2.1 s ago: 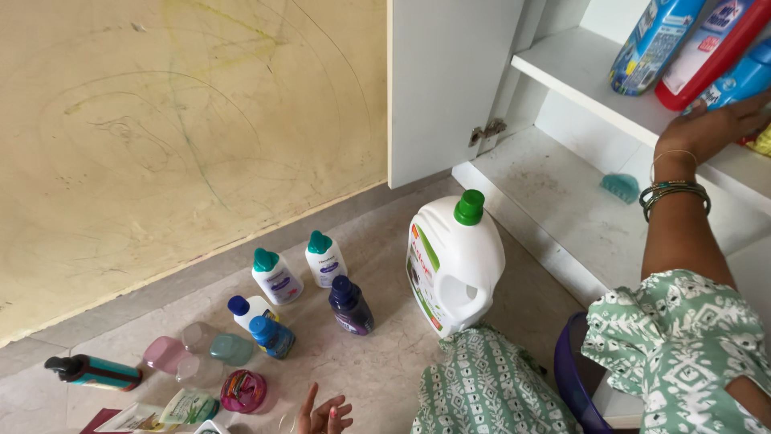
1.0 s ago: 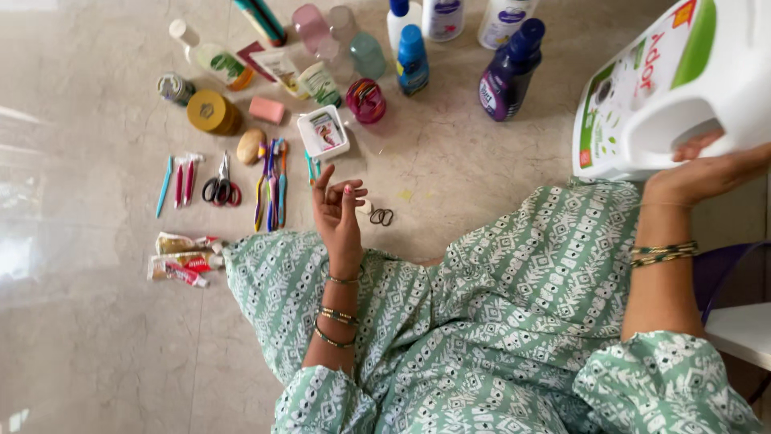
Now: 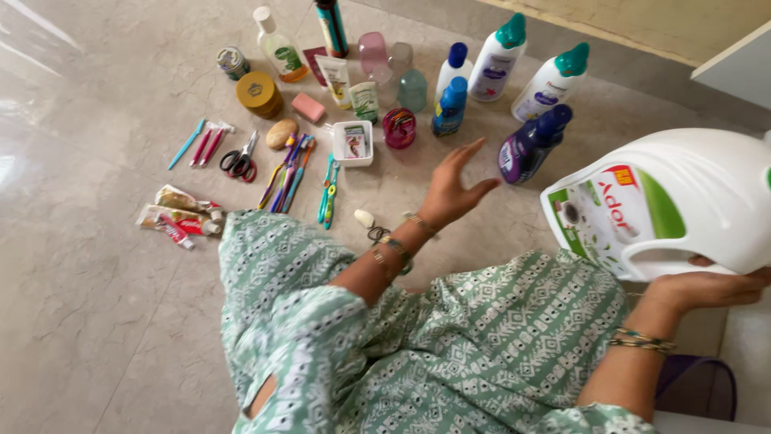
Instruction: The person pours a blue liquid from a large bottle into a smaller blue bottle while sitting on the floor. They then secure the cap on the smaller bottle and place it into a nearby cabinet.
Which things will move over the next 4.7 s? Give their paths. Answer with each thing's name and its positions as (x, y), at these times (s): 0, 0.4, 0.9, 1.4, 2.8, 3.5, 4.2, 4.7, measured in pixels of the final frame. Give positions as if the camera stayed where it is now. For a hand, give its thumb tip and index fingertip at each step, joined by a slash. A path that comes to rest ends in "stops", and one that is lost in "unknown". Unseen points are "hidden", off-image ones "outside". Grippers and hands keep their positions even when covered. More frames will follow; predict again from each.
large white detergent jug with green cap: (663, 205) (549, 249) stops
small dark blue bottle: (529, 147) (530, 147) (483, 211) (477, 205) stops
dark blue bottle cap: (554, 121) (547, 125) (496, 203) (488, 199) (481, 218) (477, 216) (467, 212) (476, 207)
left hand: (497, 185)/(480, 140) (550, 155)/(539, 118) (499, 225)/(489, 186) (488, 221)/(474, 181) (489, 234)/(472, 186) (489, 232)/(475, 185) stops
right hand: outside/(754, 266) (570, 247)/(585, 244) (490, 210)/(518, 194) (474, 198)/(494, 195) (479, 218)/(490, 191) (471, 220)/(500, 183) (470, 219)/(506, 180) (495, 212)/(520, 179)

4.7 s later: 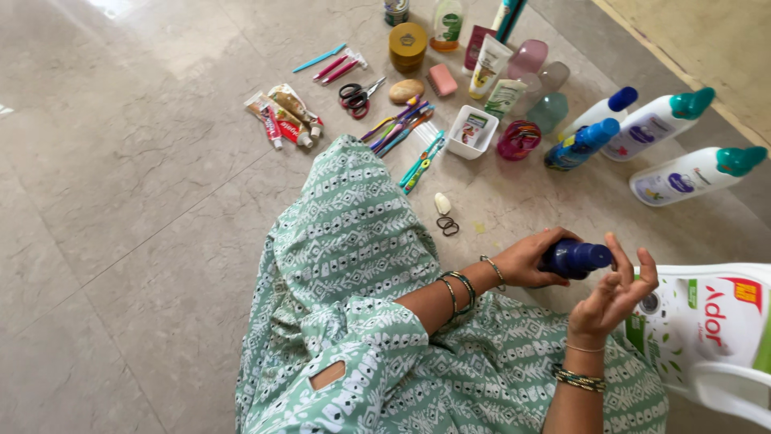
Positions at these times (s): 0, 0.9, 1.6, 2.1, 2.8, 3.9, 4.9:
large white detergent jug with green cap: (707, 332) (707, 332) (707, 332) (707, 332) (707, 332) outside outside
small dark blue bottle: (563, 258) (559, 261) (558, 267) (556, 269) (538, 282) stops
dark blue bottle cap: (593, 257) (602, 261) (609, 262) (615, 266) (681, 270) (552, 175) (552, 199)
left hand: (568, 288)/(579, 241) (564, 288)/(586, 244) (570, 293)/(588, 247) (571, 297)/(591, 249) (616, 298)/(625, 234) (542, 192)/(552, 157) outside
right hand: (603, 272)/(638, 254) (575, 259)/(635, 251) (592, 265)/(658, 249) (593, 261)/(673, 258) (666, 288)/(686, 279) outside outside

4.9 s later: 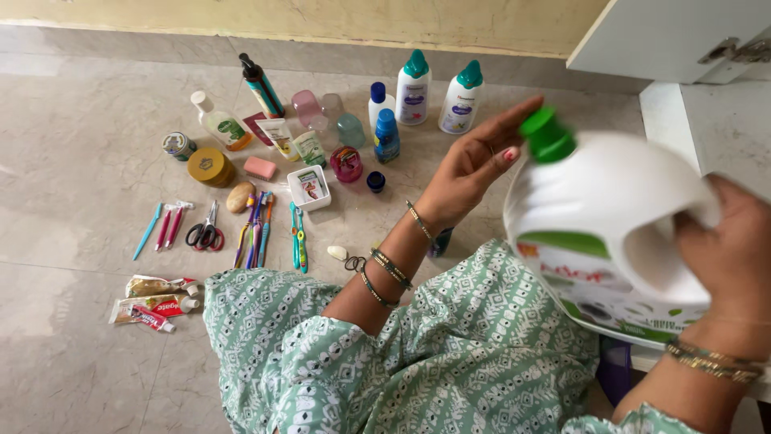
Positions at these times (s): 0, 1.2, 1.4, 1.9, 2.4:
large white detergent jug with green cap: (608, 229) (541, 234) (531, 246) (525, 260) (521, 263)
left hand: (520, 155)/(532, 102) (458, 155)/(462, 137) (471, 183)/(469, 172) (475, 183)/(454, 183) (461, 200)/(452, 189)
right hand: (672, 204)/(677, 189) (611, 203)/(618, 204) (600, 217)/(611, 216) (589, 228)/(602, 231) (578, 233)/(595, 230)

